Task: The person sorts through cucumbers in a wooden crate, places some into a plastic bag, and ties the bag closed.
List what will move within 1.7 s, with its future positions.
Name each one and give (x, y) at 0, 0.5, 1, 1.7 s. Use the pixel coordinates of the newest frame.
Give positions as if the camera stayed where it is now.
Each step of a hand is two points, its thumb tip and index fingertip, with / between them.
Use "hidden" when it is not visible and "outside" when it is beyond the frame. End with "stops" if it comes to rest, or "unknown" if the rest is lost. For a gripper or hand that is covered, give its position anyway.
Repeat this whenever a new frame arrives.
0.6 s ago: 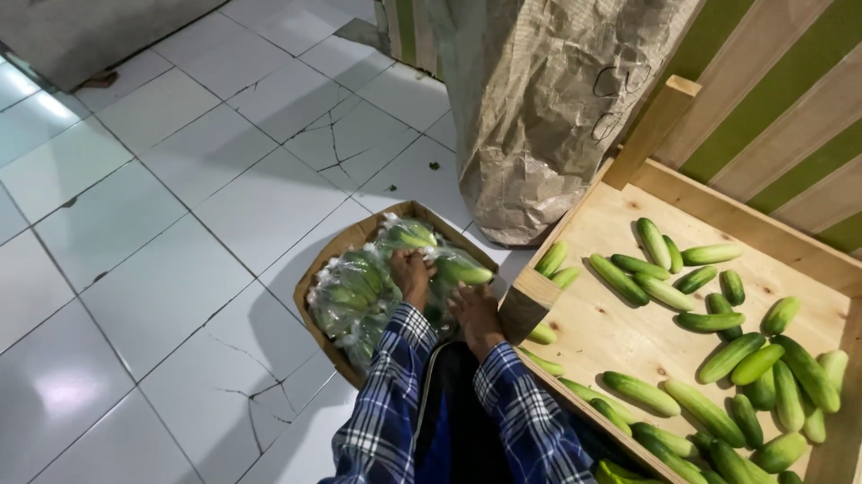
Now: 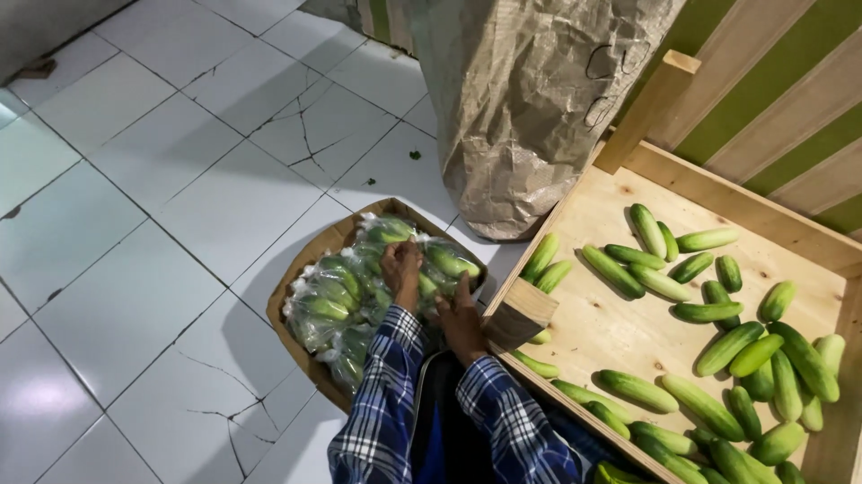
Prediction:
left hand: (413, 240)/(411, 244) (419, 259)/(418, 247) (441, 301)/(446, 290) (568, 402)/(571, 389)
right hand: (432, 295)/(463, 267) (438, 305)/(463, 277) (441, 309)/(449, 288) (566, 394)/(567, 384)

